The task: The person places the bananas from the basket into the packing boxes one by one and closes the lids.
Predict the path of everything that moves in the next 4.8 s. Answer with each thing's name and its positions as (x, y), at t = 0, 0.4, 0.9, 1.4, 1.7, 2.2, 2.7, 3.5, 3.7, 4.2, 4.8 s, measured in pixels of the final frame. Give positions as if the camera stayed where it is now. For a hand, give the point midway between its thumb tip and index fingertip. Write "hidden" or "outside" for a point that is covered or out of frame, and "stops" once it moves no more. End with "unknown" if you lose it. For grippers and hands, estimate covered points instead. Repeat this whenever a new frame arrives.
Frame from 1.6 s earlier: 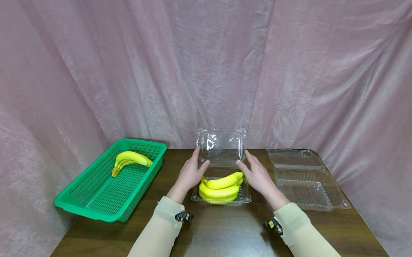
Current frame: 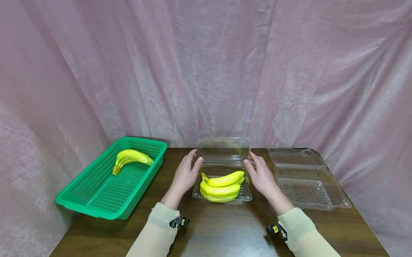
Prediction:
bunch of yellow bananas: (221, 186) (221, 186) (221, 186) (222, 183) (222, 182) (222, 179) stops
left hand: (198, 153) (195, 155) (193, 157) (197, 159) (199, 162) (201, 164) (203, 168) (204, 171) stops
right hand: (246, 156) (247, 157) (250, 162) (250, 162) (249, 165) (248, 166) (247, 167) (246, 170) stops

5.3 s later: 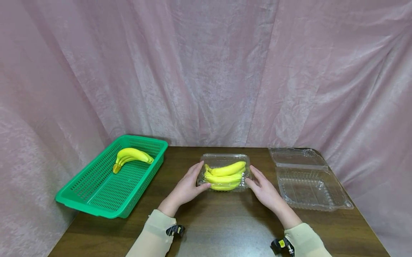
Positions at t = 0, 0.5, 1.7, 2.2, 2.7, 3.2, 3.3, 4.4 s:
left hand: (205, 172) (203, 169) (198, 175) (198, 181) stops
right hand: (246, 171) (247, 171) (249, 176) (248, 179) (248, 183) (248, 184) stops

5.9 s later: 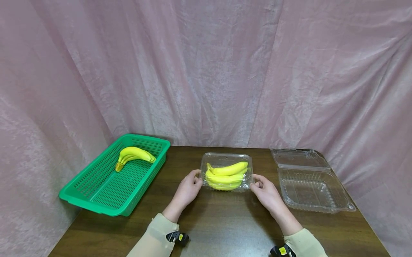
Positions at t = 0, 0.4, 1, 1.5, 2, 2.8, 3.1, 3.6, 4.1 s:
clear plastic clamshell box: (227, 172) (227, 172) (226, 172) (227, 172) (227, 172) (224, 171) (221, 170) (215, 167) (207, 164)
bunch of yellow bananas: (227, 176) (226, 177) (226, 176) (226, 176) (226, 176) (223, 175) (221, 173) (214, 170) (206, 167)
left hand: (199, 175) (199, 174) (198, 172) (201, 169) (205, 170) (204, 170) (202, 169) (195, 165) (187, 162)
right hand: (249, 180) (249, 180) (252, 176) (249, 174) (245, 175) (240, 174) (237, 172) (229, 170) (220, 166)

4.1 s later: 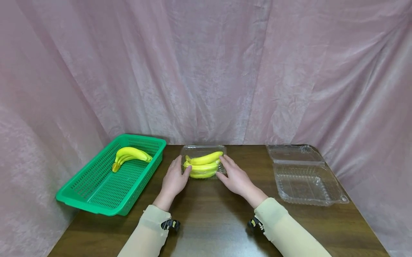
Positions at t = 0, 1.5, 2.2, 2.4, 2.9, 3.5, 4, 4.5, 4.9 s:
clear plastic clamshell box: (203, 162) (192, 154) stops
bunch of yellow bananas: (203, 165) (192, 157) stops
right hand: (217, 164) (203, 156) (203, 155) (203, 155) (204, 154) (213, 160) (222, 167) (232, 171) (239, 173)

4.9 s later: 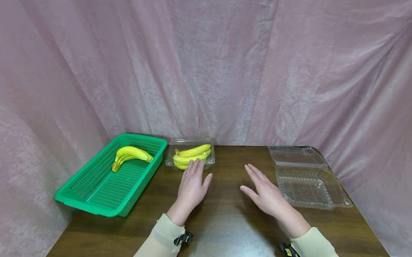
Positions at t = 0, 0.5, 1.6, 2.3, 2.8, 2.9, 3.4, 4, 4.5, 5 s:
left hand: (206, 167) (209, 168) (233, 175) (250, 175) (261, 177) (263, 177) (267, 176) (273, 177) (278, 178) (280, 179)
right hand: (241, 175) (253, 178) (278, 179) (292, 178) (302, 177) (304, 178) (310, 179) (317, 180) (322, 180) (328, 182)

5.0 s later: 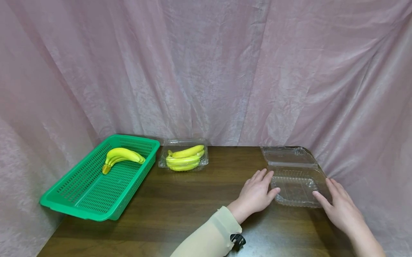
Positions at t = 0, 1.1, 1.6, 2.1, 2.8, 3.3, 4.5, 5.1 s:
clear plastic clamshell box: (295, 177) (295, 177) (291, 177) (286, 177) (277, 176) (270, 176) (256, 175) (248, 175)
left hand: (273, 179) (274, 184) (270, 183) (265, 183) (257, 183) (252, 183) (237, 184) (230, 185)
right hand: (319, 182) (318, 188) (313, 188) (306, 187) (297, 187) (289, 185) (274, 187) (266, 186)

